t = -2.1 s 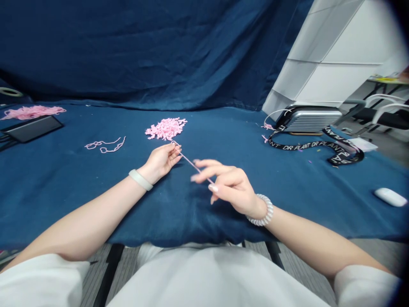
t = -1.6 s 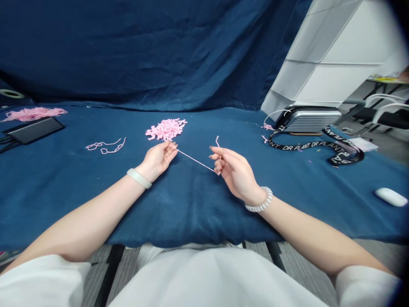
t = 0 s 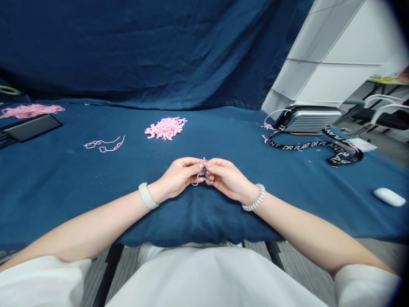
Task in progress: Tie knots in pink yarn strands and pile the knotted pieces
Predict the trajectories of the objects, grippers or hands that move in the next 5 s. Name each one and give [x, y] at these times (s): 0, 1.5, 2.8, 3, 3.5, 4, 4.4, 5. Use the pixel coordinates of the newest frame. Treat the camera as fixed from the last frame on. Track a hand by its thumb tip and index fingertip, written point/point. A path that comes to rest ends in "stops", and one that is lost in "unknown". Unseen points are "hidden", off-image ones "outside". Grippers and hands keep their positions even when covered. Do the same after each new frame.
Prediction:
pink yarn strand: [199, 177] [205, 177] [203, 177] [203, 177] [202, 179] [200, 175] [201, 171] [194, 164]
left hand: [206, 166]/[206, 164] [208, 169]/[207, 171] [211, 172]/[209, 174] [211, 172]/[209, 175] [211, 172]/[209, 176] [206, 165]/[206, 166] [201, 157]/[199, 158] [182, 139]/[178, 141]
right hand: [205, 165]/[208, 169] [208, 163]/[205, 164] [206, 164]/[210, 170] [206, 164]/[209, 170] [207, 160]/[206, 166] [208, 159]/[202, 162] [199, 172]/[196, 183] [201, 172]/[195, 182]

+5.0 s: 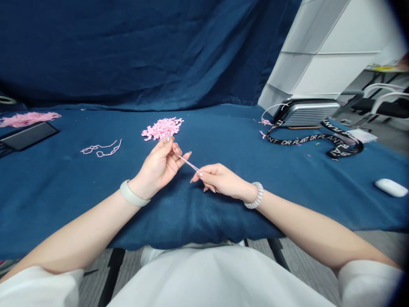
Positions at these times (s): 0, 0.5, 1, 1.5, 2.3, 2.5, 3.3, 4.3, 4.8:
pink yarn strand: [190, 165] [194, 177] [198, 177] [198, 176] [197, 183] [197, 182] [197, 182] [189, 197] [188, 196]
left hand: [176, 140]/[173, 142] [197, 158]/[193, 159] [201, 162]/[198, 166] [204, 165]/[200, 171] [207, 173]/[204, 181] [208, 173]/[202, 183] [208, 171]/[203, 181] stops
right hand: [197, 172]/[192, 183] [201, 170]/[204, 176] [205, 161]/[216, 176] [203, 165]/[208, 169] [203, 170]/[206, 172] [204, 166]/[205, 172] [204, 166]/[213, 179] [204, 168]/[206, 175] [205, 167]/[207, 175]

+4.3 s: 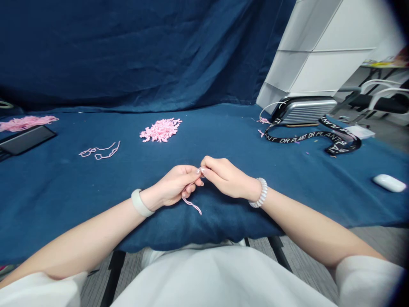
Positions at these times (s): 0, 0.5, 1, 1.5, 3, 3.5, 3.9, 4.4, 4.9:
pink yarn strand: [188, 199] [187, 198] [187, 198] [187, 198] [186, 195] [186, 194] [187, 194] [187, 194] [189, 185]
left hand: [205, 171]/[200, 181] [205, 172]/[201, 181] [205, 172]/[201, 181] [205, 173]/[202, 181] [206, 173]/[203, 180] [205, 172]/[204, 178] [205, 170]/[204, 175] [205, 172]/[204, 176] [193, 162]/[194, 163]
right hand: [202, 169]/[205, 176] [203, 168]/[206, 176] [202, 166]/[207, 176] [201, 163]/[207, 174] [205, 155]/[202, 165] [201, 162]/[203, 171] [200, 164]/[203, 171] [201, 163]/[205, 171] [198, 164]/[196, 167]

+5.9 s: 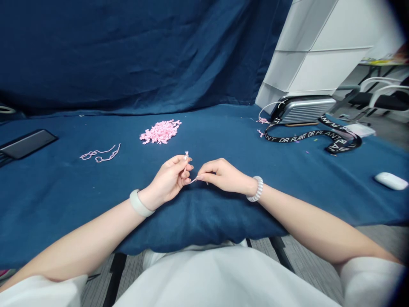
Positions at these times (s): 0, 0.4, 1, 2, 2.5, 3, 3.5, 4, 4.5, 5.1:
pink yarn strand: [192, 180] [197, 181] [199, 178] [194, 184] [194, 185] [200, 181] [204, 182] [205, 168] [206, 170] [204, 174]
left hand: [189, 159]/[189, 160] [199, 168]/[197, 171] [203, 173]/[200, 179] [204, 175]/[198, 181] [205, 176]/[200, 182] [204, 176]/[203, 177] [204, 180]/[204, 181] [206, 176]/[202, 179] [201, 182]/[205, 183] [202, 182]/[206, 184]
right hand: [197, 177]/[199, 183] [199, 174]/[205, 176] [201, 169]/[203, 173] [203, 167]/[194, 167] [200, 174]/[200, 177] [201, 165]/[204, 171] [200, 165]/[204, 173] [207, 154]/[209, 162] [204, 155]/[209, 164] [199, 165]/[203, 172]

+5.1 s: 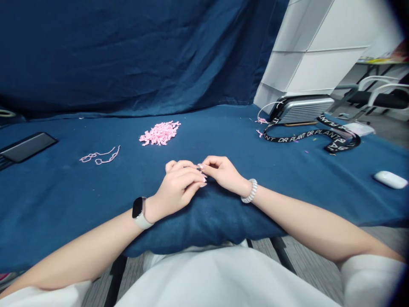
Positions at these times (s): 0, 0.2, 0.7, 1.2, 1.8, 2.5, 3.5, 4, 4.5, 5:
pink yarn strand: [204, 175] [201, 168] [192, 163] [198, 169] [199, 174] [201, 178] [197, 173] stops
left hand: [202, 183]/[206, 185] [203, 181]/[205, 178] [196, 170]/[198, 169] [200, 169]/[200, 171] [203, 174]/[200, 177] [205, 181]/[199, 183] [199, 171]/[195, 174] stops
right hand: [199, 167]/[203, 173] [199, 166]/[204, 174] [197, 168]/[203, 177] [200, 164]/[202, 171] [199, 166]/[201, 172] [196, 164]/[202, 174] [199, 170]/[203, 175] [201, 170]/[202, 176] [201, 179]/[201, 182] [201, 174]/[201, 177]

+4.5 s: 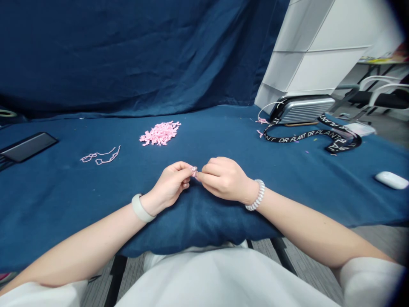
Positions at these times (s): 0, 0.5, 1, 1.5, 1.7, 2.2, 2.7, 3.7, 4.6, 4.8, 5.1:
left hand: [197, 169]/[192, 173] [199, 171]/[193, 174] [200, 172]/[195, 176] [198, 171]/[197, 174] [193, 168]/[193, 167] [195, 168]/[193, 168] [193, 170]/[195, 169] [196, 170]/[199, 168] stops
right hand: [201, 179]/[201, 182] [201, 174]/[201, 178] [201, 176]/[202, 179] [203, 177]/[200, 176] [203, 178]/[199, 179] [203, 175]/[199, 178] [203, 172]/[199, 174] [200, 168]/[196, 169] stops

